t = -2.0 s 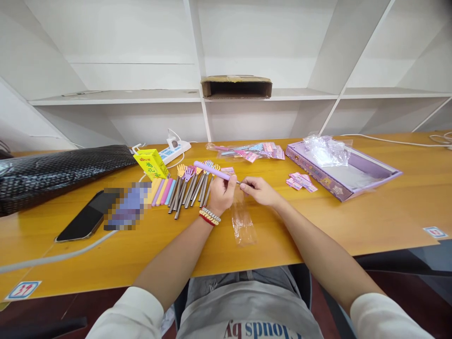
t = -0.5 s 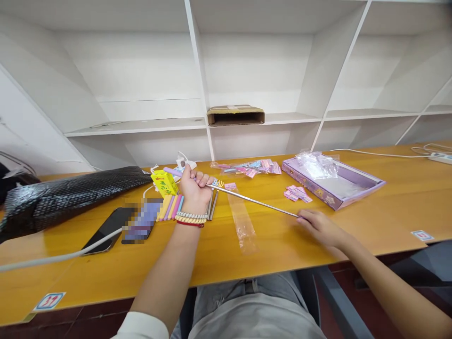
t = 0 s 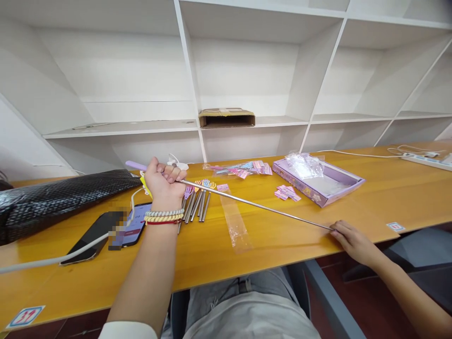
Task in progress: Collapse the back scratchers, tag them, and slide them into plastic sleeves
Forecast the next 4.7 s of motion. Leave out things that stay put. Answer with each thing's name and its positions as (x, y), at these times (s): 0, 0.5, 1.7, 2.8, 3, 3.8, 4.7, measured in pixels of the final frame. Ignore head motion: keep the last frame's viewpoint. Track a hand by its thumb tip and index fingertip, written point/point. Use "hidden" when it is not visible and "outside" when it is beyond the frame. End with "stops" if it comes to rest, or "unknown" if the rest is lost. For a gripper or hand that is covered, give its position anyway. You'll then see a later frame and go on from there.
telescopic back scratcher with purple claw: (249, 202) (258, 205) (266, 175) (236, 180) (239, 179) (252, 193) (255, 186)
purple handle grip: (146, 169) (164, 174) (180, 172) (177, 189) (194, 187) (241, 199) (234, 198)
left hand: (154, 157)/(160, 173) (173, 161)/(176, 175) (182, 170)/(176, 170) (156, 190)/(172, 188) (179, 185)/(194, 185) (236, 199)/(242, 197) (234, 200)/(233, 206)

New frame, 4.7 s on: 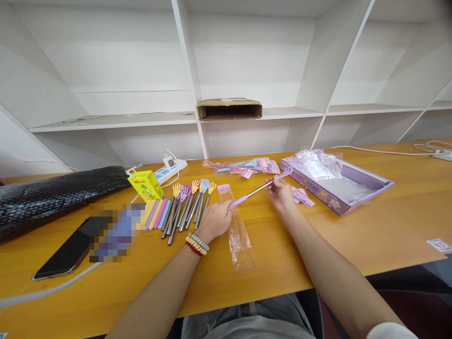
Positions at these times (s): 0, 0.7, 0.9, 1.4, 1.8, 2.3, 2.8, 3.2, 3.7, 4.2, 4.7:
telescopic back scratcher with purple claw: (261, 188) (280, 189) (272, 192) (265, 186) (269, 182) (271, 181) (271, 181) (274, 184) (277, 183) (272, 184) (271, 185)
purple handle grip: (237, 202) (244, 206) (243, 210) (240, 207) (246, 206) (246, 207) (246, 208) (242, 208) (244, 208) stops
left hand: (237, 206)/(234, 212) (243, 211)/(245, 207) (251, 215)/(244, 211) (249, 206)/(244, 210) (252, 214)/(248, 210) (252, 215)/(248, 212) (257, 215)/(250, 211) (254, 214)/(241, 208) (255, 214)/(243, 208) (253, 218)/(250, 215) (257, 219)/(248, 213)
right hand: (273, 176)/(272, 181) (257, 186)/(262, 202) (253, 188)/(261, 202) (248, 185)/(255, 197) (254, 181)/(260, 194) (253, 183)/(262, 194) (254, 182)/(262, 193) (247, 188)/(260, 196) (250, 186)/(263, 195) (248, 187)/(262, 195) (247, 188)/(259, 195)

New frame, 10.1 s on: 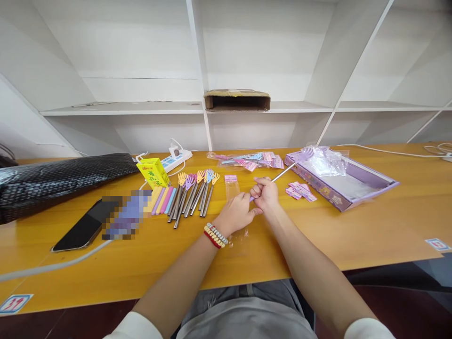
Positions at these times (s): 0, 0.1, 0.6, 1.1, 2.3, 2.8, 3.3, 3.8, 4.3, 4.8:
telescopic back scratcher with purple claw: (278, 176) (277, 175) (275, 176) (277, 174) (275, 175) (266, 170) (272, 174) (276, 172) (279, 172) (285, 176)
purple handle grip: (249, 201) (248, 200) (247, 201) (250, 201) (246, 204) (243, 200) (245, 204) (242, 202) (243, 204) (240, 207)
left hand: (260, 211)/(252, 202) (259, 211)/(254, 204) (259, 206)/(249, 201) (263, 208)/(250, 203) (261, 207)/(248, 204) (261, 211)/(247, 196) (258, 210)/(247, 206) (261, 210)/(246, 202) (260, 213)/(248, 202) (261, 210)/(242, 212)
right hand: (255, 179)/(268, 187) (253, 180)/(267, 187) (253, 180)/(266, 185) (255, 177)/(268, 184) (258, 176)/(266, 186) (249, 184)/(257, 185) (249, 182)/(263, 188) (259, 178)/(266, 183) (252, 181)/(263, 188) (259, 177)/(267, 187)

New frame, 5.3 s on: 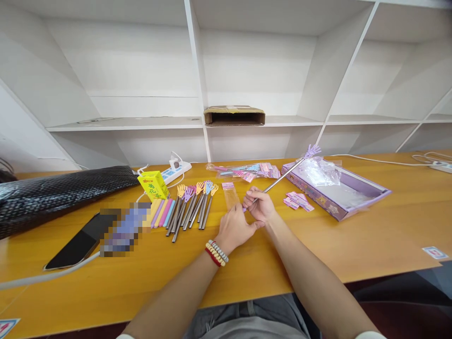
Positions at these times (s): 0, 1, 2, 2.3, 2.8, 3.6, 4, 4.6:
telescopic back scratcher with purple claw: (281, 178) (299, 182) (269, 172) (256, 172) (256, 170) (269, 186) (277, 187) (272, 190)
purple handle grip: (240, 213) (241, 215) (244, 201) (243, 203) (244, 202) (229, 196) (228, 199) (227, 202)
left hand: (261, 224)/(244, 210) (260, 214)/(247, 219) (247, 206)/(248, 193) (248, 206)/(249, 196) (247, 206)/(249, 200) (232, 197)/(233, 193) (232, 197)/(233, 191) (234, 197)/(234, 203)
right hand: (249, 194)/(257, 197) (267, 184)/(273, 195) (247, 190)/(253, 199) (242, 194)/(247, 201) (243, 192)/(246, 202) (252, 189)/(248, 199) (256, 186)/(252, 197) (251, 190)/(250, 197)

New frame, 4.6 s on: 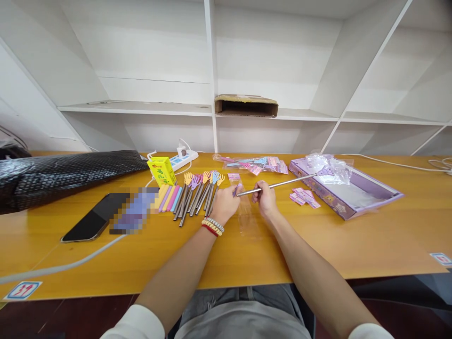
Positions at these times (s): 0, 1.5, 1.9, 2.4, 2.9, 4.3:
telescopic back scratcher with purple claw: (280, 184) (281, 179) (273, 168) (264, 179) stops
purple handle grip: (234, 192) hidden (248, 201) (230, 182) hidden hidden
left hand: (241, 188)/(240, 193) (226, 182)/(228, 187) (253, 204)/(250, 207) (230, 186)/(234, 180) (188, 177)/(183, 181) (176, 181)/(171, 183)

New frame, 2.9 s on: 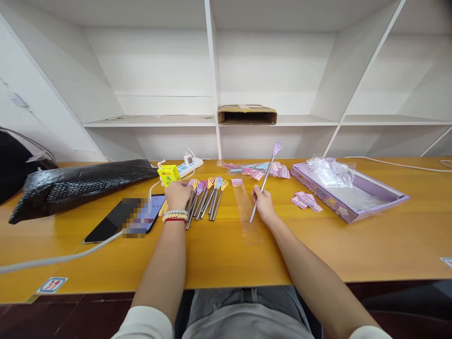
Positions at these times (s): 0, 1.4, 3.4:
telescopic back scratcher with purple claw: (265, 182) (263, 182) (320, 193)
left hand: (194, 183)/(190, 186) (184, 187)/(179, 189) (218, 189)/(217, 191)
right hand: (255, 185)/(253, 195) (255, 185)/(252, 196) outside

